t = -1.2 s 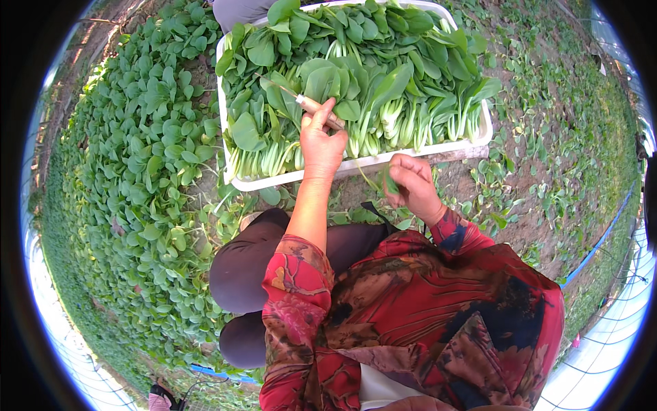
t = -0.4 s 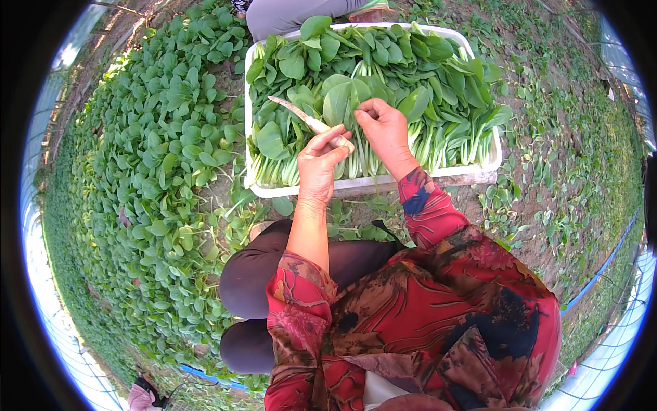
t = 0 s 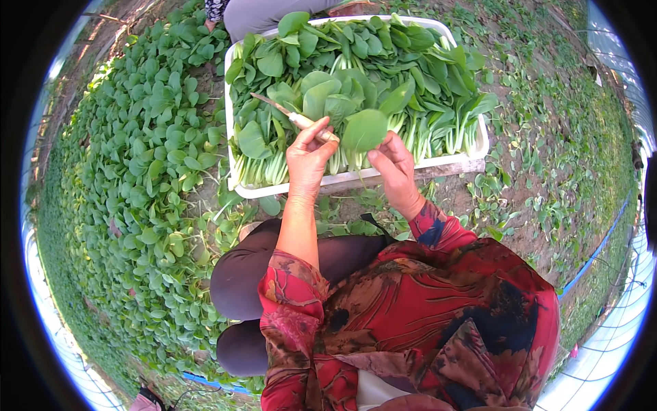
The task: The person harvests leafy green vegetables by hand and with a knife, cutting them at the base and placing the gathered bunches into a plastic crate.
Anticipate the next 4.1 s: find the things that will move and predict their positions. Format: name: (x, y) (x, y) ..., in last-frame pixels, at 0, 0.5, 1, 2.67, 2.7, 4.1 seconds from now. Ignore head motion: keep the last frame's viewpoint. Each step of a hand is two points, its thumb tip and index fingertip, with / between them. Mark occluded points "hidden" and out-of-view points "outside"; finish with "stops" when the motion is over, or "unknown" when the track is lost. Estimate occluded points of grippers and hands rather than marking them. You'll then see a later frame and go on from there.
small knife with pale handle: (298, 119) (295, 122) (309, 119) (322, 123) (323, 123) (211, 160)
long green leaf with white stalk: (396, 100) (396, 100) (391, 105) (398, 192) (397, 192) hidden
left hand: (336, 142)/(327, 119) (334, 146)/(324, 120) (345, 152)/(337, 123) (344, 152)/(349, 136) (344, 152)/(349, 138) (294, 319)/(292, 321)
right hand: (370, 152)/(372, 146) (395, 144)/(394, 141) (412, 100)/(406, 105) (409, 171)/(418, 170) (411, 169)/(420, 169) (216, 172)/(230, 162)

